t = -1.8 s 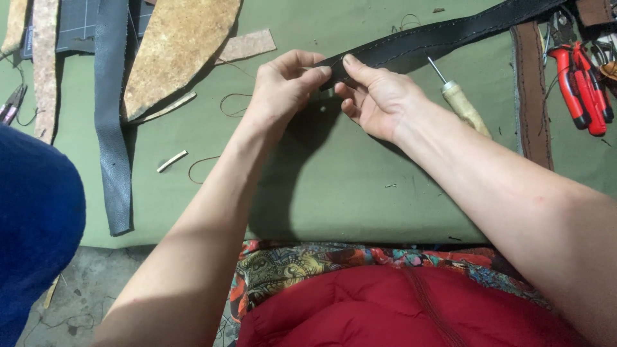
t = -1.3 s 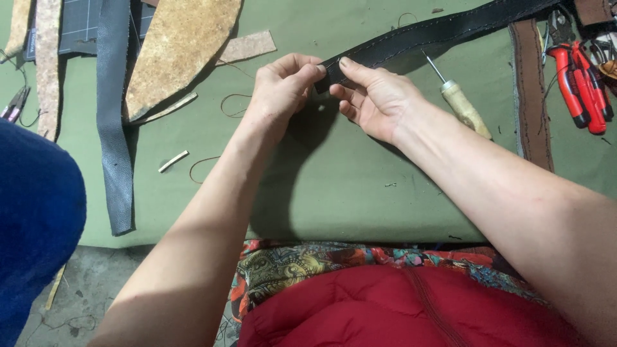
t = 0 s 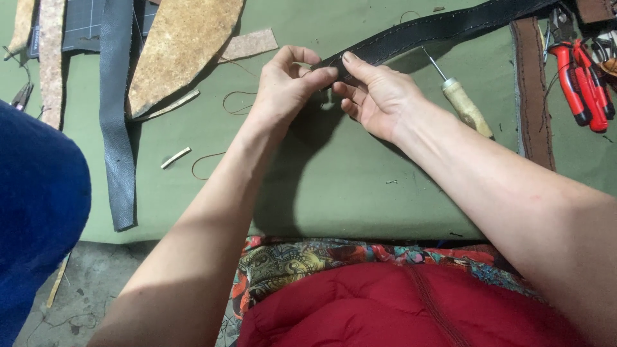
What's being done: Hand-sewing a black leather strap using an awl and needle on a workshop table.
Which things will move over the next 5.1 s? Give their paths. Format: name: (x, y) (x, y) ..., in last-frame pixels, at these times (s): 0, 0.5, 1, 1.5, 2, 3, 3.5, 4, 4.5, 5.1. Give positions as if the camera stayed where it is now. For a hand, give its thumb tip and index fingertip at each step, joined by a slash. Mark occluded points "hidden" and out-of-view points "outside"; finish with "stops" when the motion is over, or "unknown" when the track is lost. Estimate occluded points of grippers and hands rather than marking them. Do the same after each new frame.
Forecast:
black leather strap: (434, 28) (437, 32) (437, 36) (435, 32) (434, 32) (434, 39) (426, 42) (424, 45) (429, 41) (428, 41)
wooden-handled awl: (459, 97) (459, 97) (459, 97) (459, 97) (459, 97) (456, 94) (418, 143) (359, 114) stops
left hand: (335, 72)/(318, 62) (324, 69)/(319, 73) (321, 68)/(315, 75) (322, 61)/(324, 63) (326, 64)/(324, 61) (315, 67)/(315, 69) (312, 72)/(308, 63) (313, 76)/(313, 55) (312, 76)/(312, 51) (311, 76)/(311, 50)
right hand: (339, 55)/(352, 63) (338, 52)/(346, 60) (340, 56)/(348, 62) (337, 56)/(348, 60) (336, 59)/(351, 64) (445, 92)/(451, 83) (396, 127)/(374, 137) (350, 92)/(328, 64) (356, 99)/(329, 70) (355, 92)/(337, 62)

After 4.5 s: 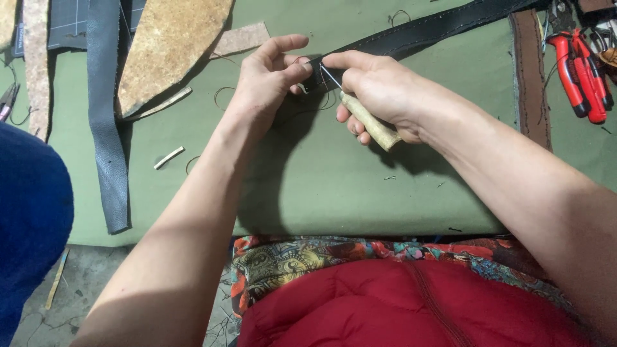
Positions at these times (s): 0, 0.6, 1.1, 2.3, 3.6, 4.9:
wooden-handled awl: (360, 112) (357, 108) (355, 95) (351, 102) (352, 107) (348, 107)
thin brown thread: (220, 99) (219, 99) (318, 105) (321, 120) (321, 121) (227, 98)
left hand: (307, 68)/(307, 41) (307, 67)/(306, 41) (312, 69)/(307, 44) (309, 62)/(304, 40) (311, 71)/(309, 42) (317, 76)/(312, 55)
right hand: (353, 90)/(325, 61) (352, 83)/(333, 52) (325, 82)/(330, 86) (337, 99)/(339, 110) (343, 89)/(327, 46) (336, 83)/(329, 75)

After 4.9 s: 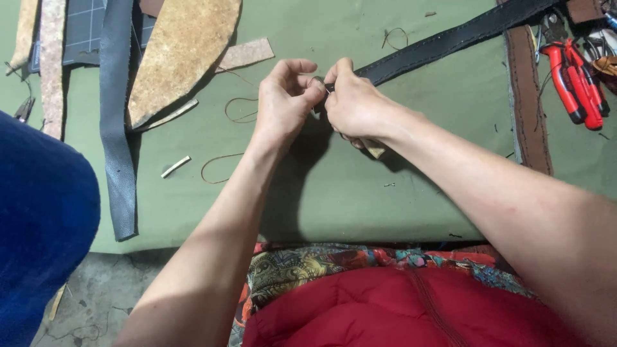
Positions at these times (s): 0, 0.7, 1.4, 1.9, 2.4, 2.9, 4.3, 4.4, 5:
thin brown thread: (233, 111) (229, 110) (283, 141) (289, 141) (289, 140) (289, 140) (286, 142) stops
left hand: (319, 90)/(314, 70) (306, 81)/(306, 71) (313, 79)/(316, 79) (311, 73)/(307, 82) (309, 69)/(303, 77) (309, 69)/(303, 79) (325, 69)/(312, 76) (328, 69)/(311, 78) (305, 76)/(308, 80)
right hand: (338, 96)/(330, 88) (341, 95)/(337, 87) (339, 113)/(336, 71) (329, 115)/(326, 79) (336, 110)/(324, 82) (340, 111)/(324, 84) (343, 116)/(327, 83) (342, 116)/(328, 83) (345, 110)/(329, 81)

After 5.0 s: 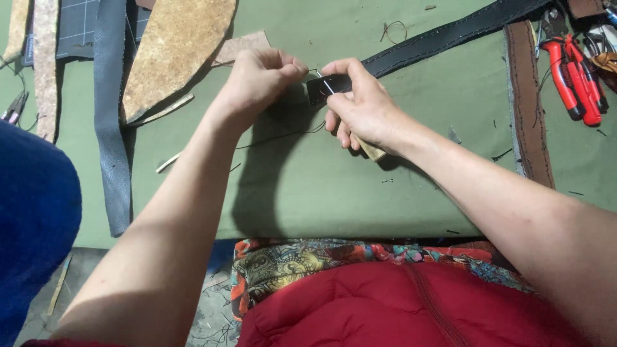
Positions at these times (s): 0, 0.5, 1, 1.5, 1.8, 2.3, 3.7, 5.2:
black leather strap: (429, 42) (429, 43) (430, 40) (431, 39) (430, 38) (427, 39) (432, 38) (437, 28)
left hand: (301, 70)/(304, 75) (299, 69)/(300, 63) (318, 81)/(305, 76) (301, 63)/(300, 72) (299, 62)/(299, 69) (303, 55)/(304, 63) (316, 76)/(312, 75) (300, 61)/(302, 67)
right hand: (341, 105)/(325, 76) (337, 88)/(322, 70) (336, 89)/(324, 67) (325, 92)/(331, 61) (332, 84)/(325, 63) (331, 87)/(319, 65) (342, 89)/(335, 63) (339, 87)/(318, 52)

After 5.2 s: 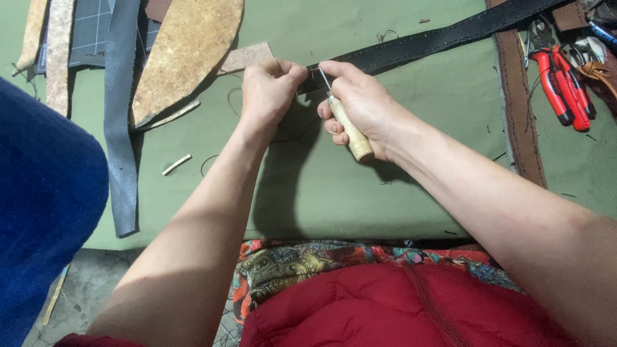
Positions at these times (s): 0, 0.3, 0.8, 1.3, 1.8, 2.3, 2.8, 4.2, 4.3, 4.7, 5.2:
black leather strap: (429, 41) (424, 45) (427, 40) (418, 44) (438, 45) (443, 46) (437, 48) (436, 46) (436, 43) (432, 45) (439, 46)
wooden-handled awl: (344, 118) (342, 112) (382, 83) (462, 76) (456, 93) stops
thin brown thread: (287, 140) (286, 140) (322, 112) (319, 116) (247, 100) (339, 109) (339, 112) (330, 111) (327, 107) (299, 136) (307, 132)
left hand: (301, 72)/(303, 77) (307, 70)/(305, 79) (306, 77)/(307, 81) (301, 80)/(298, 81) (326, 79)/(320, 80) (339, 82)/(336, 86) (341, 82)/(336, 87) (339, 77)/(333, 81) (330, 75)/(325, 78) (327, 70)/(328, 74) (331, 73)/(330, 77)
right hand: (339, 96)/(318, 64) (336, 90)/(320, 60) (371, 69)/(367, 49) (422, 94)/(400, 71) (381, 88)/(372, 75) (358, 79)/(356, 73) (352, 78)/(350, 69) (355, 76)/(357, 75) (363, 75)/(360, 68) (347, 80)/(345, 63) (358, 64)/(357, 71)

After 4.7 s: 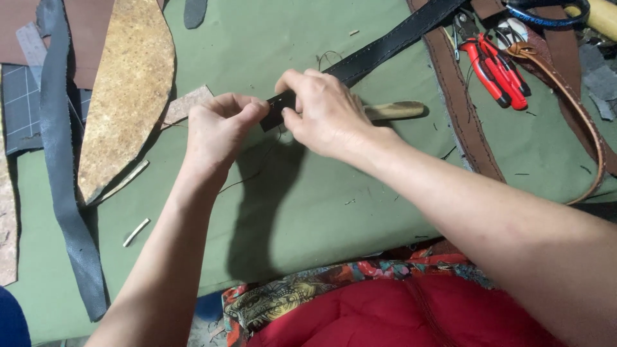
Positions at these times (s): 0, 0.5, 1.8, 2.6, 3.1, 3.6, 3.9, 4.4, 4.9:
thin brown thread: (253, 176) (259, 170) (265, 160) (273, 110) (277, 134) (271, 125) (275, 126) (280, 129) (280, 133)
left hand: (264, 107)/(266, 111) (268, 111)/(267, 115) (259, 106)/(266, 114) (261, 113)/(258, 94) (273, 100)/(272, 96) (264, 99)/(265, 101) (263, 99)/(265, 104) (255, 102)/(259, 107) (259, 104)/(261, 116)
right hand: (287, 111)/(282, 95) (293, 95)/(295, 101) (278, 106)/(277, 95) (275, 91)/(279, 94) (275, 90)/(273, 93) (269, 115)/(284, 114) (283, 104)/(288, 110) (285, 100)/(288, 107) (283, 106)/(285, 108)

